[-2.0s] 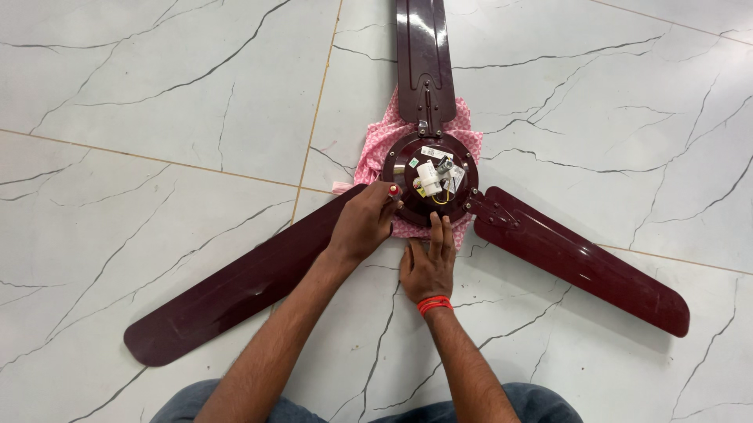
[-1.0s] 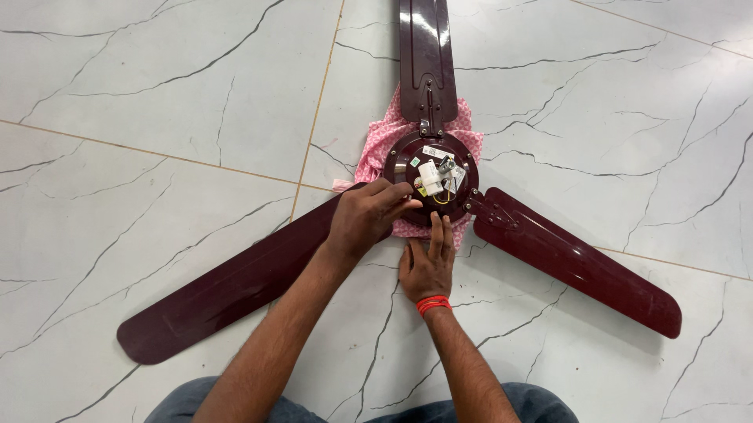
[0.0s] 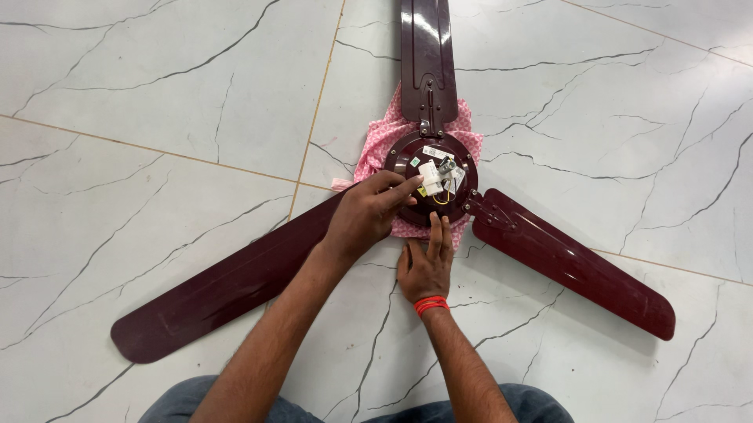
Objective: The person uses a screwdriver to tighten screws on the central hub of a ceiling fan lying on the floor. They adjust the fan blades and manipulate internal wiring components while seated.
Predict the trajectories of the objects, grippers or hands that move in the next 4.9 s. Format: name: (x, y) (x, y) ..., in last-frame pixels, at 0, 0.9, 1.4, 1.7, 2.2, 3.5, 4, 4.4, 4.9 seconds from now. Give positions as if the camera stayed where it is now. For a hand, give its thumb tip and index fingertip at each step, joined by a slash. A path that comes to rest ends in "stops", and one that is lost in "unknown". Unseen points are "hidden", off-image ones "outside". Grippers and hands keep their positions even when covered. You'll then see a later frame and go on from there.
left hand: (410, 199)/(422, 179) (391, 184)/(397, 164) (392, 188)/(399, 170) (392, 187)/(399, 168) (383, 187)/(410, 161) (398, 189)/(419, 170) (413, 192)/(421, 173) (397, 194)/(416, 173) (397, 189)/(412, 165)

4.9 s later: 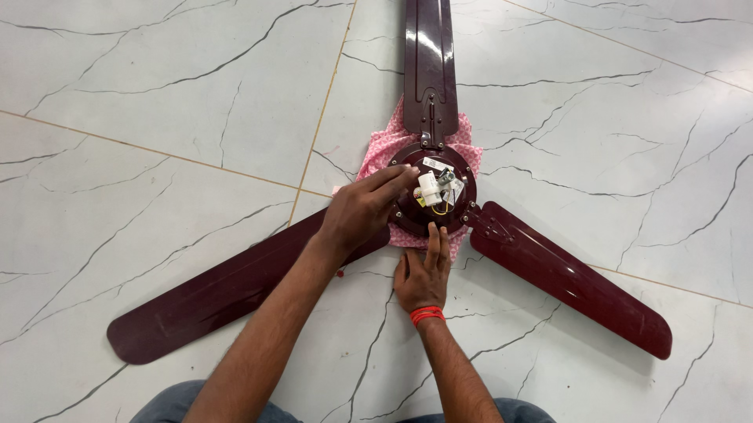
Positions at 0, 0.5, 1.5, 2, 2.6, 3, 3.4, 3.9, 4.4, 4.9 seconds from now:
left hand: (400, 196)/(415, 172) (411, 195)/(413, 177) (408, 195)/(426, 176) (407, 193)/(436, 171) (391, 183)/(416, 169) (407, 190)/(418, 164) (399, 185)/(419, 166) (416, 199)/(435, 184) (415, 194)/(408, 177) (413, 194)/(424, 176)

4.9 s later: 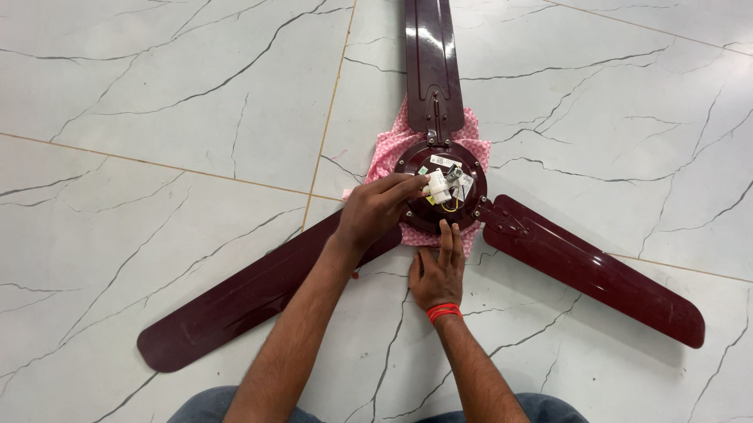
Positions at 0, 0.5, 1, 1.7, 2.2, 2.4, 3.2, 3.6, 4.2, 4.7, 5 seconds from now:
left hand: (419, 193)/(428, 175) (408, 196)/(420, 173) (425, 204)/(424, 186) (406, 190)/(421, 171) (418, 199)/(423, 174) (411, 195)/(423, 177) (421, 194)/(416, 178) (407, 198)/(427, 176) (409, 194)/(428, 169) (412, 192)/(404, 169) (412, 196)/(433, 176)

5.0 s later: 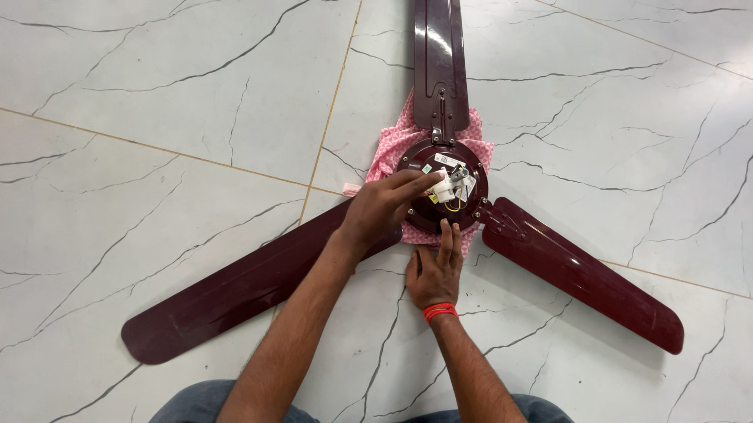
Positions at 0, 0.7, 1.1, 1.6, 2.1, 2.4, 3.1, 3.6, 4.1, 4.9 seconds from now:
left hand: (418, 193)/(441, 173) (423, 192)/(428, 157) (426, 190)/(428, 152) (418, 192)/(435, 158) (425, 220)/(429, 201) (402, 213)/(403, 196) (401, 213)/(412, 196) (409, 216)/(428, 195) (412, 215)/(429, 195) (415, 216)/(427, 194)

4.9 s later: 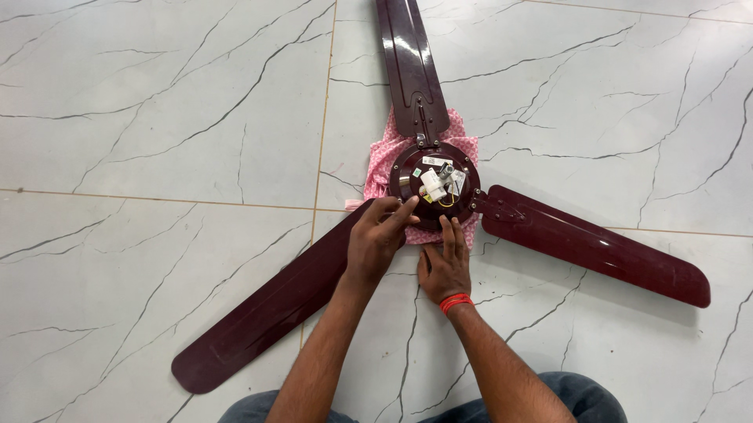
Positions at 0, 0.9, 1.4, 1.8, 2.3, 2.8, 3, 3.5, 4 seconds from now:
left hand: (411, 219)/(417, 196) (427, 225)/(425, 210) (401, 218)/(413, 197) (420, 227)/(420, 203) (425, 225)/(427, 208) (427, 222)/(429, 208) (427, 222)/(418, 210) (412, 217)/(424, 199) (417, 219)/(427, 204)

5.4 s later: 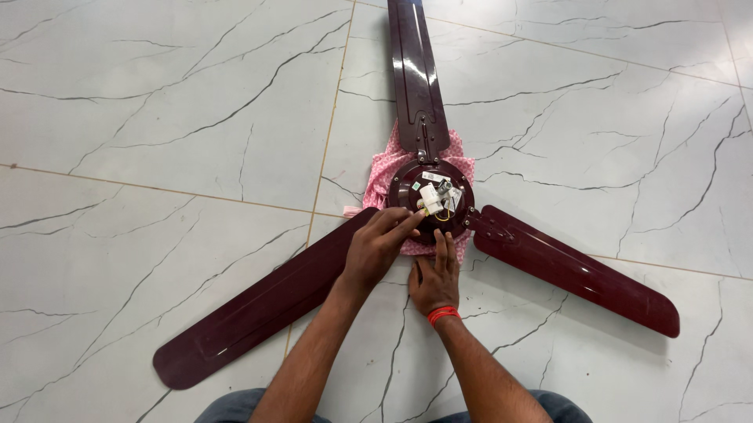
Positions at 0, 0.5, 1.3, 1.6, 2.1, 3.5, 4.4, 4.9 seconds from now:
small screwdriver with clear handle and red cap: hidden hidden (422, 232) (413, 278) hidden hidden hidden hidden
left hand: (410, 230)/(420, 211) (422, 239)/(420, 224) (403, 236)/(417, 216) (398, 239)/(408, 226) (377, 282)/(362, 269) (356, 287)/(361, 301) (372, 289)/(378, 296) (403, 271)/(404, 262)

